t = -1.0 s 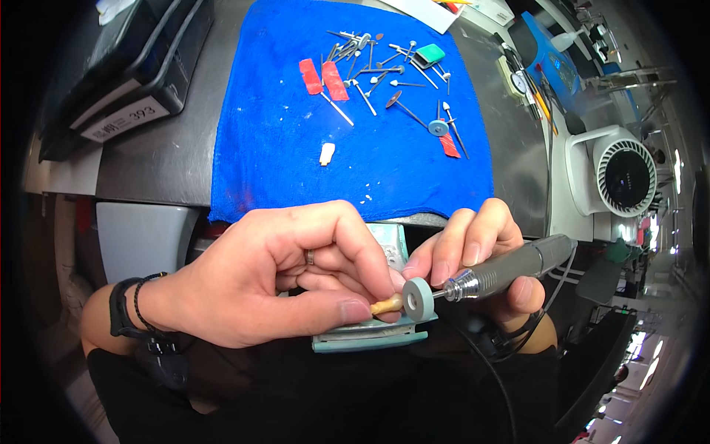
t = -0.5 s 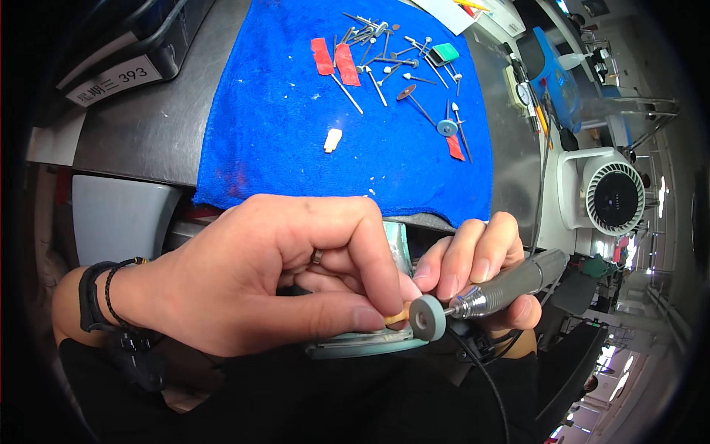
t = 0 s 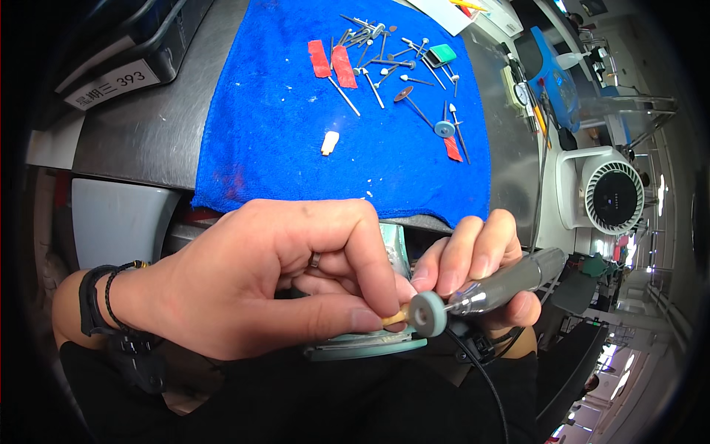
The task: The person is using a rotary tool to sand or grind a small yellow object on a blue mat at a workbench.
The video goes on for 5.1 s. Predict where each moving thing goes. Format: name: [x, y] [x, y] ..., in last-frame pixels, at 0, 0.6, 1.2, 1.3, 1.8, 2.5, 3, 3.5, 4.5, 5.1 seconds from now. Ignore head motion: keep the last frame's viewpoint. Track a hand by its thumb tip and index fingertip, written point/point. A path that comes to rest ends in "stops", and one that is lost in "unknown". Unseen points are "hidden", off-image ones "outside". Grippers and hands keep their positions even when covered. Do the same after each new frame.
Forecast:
gray rotary handpiece: [506, 283] [553, 249] [646, 377] [633, 412] [529, 437] [482, 300] [439, 281] [426, 313] [424, 261] [455, 287]
small yellow tooth-shaped piece: [396, 316] [351, 212] [342, 172] [341, 167] stops
gray-green grinding wheel bit: [427, 314] [467, 236] [656, 265] [643, 306] [582, 362] [562, 205] [409, 35] stops
thin bur with small white tip: [373, 89] [373, 89] [373, 89] [373, 89] [373, 89] [373, 89] [373, 89] [373, 89] [551, 238] [563, 272]
left hand: [375, 325]/[369, 303] [328, 214]/[347, 195] [327, 276]/[388, 244] [386, 429]/[432, 402] [443, 394]/[444, 393] [448, 294]/[427, 299] [433, 303]/[410, 293] [420, 330]/[416, 305] [419, 293]/[395, 283] [436, 321]/[399, 305]
right hand: [536, 310]/[487, 272] [555, 261]/[507, 218] [606, 366]/[614, 304] [603, 383]/[610, 335] [545, 438]/outside [567, 205]/[518, 232] [473, 90]/[472, 85] [411, 64]/[416, 55] [525, 245]/[546, 206] [538, 275]/[557, 248]

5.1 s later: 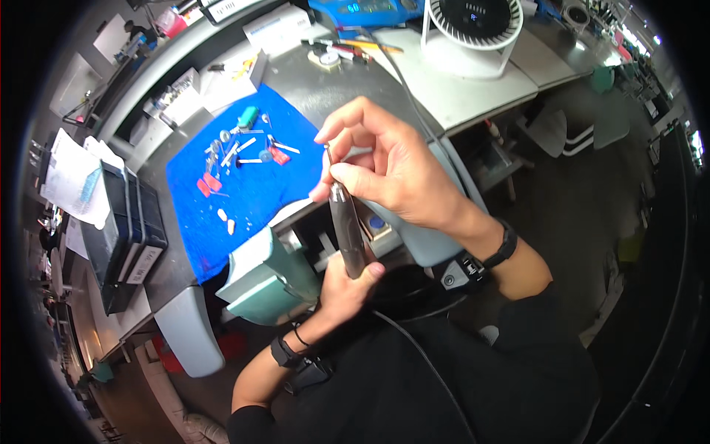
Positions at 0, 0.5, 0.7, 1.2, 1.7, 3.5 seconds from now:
gray rotary handpiece: [347, 231] [393, 260] [360, 237] [495, 116] [449, 118] [350, 119]
thin bur with small white tip: [330, 158] [399, 217] [313, 116] [412, 62] [381, 80] hidden
left hand: [380, 265]/[369, 271] [417, 330]/[414, 296] [387, 310]/[387, 312] [417, 393]/[433, 361] [480, 330]/[465, 320] [418, 357]/[436, 340]
right hand: [337, 176]/[325, 147] [371, 276]/[324, 234] [361, 230]/[344, 185] [477, 90]/[458, 74] [448, 99]/[432, 89] unknown

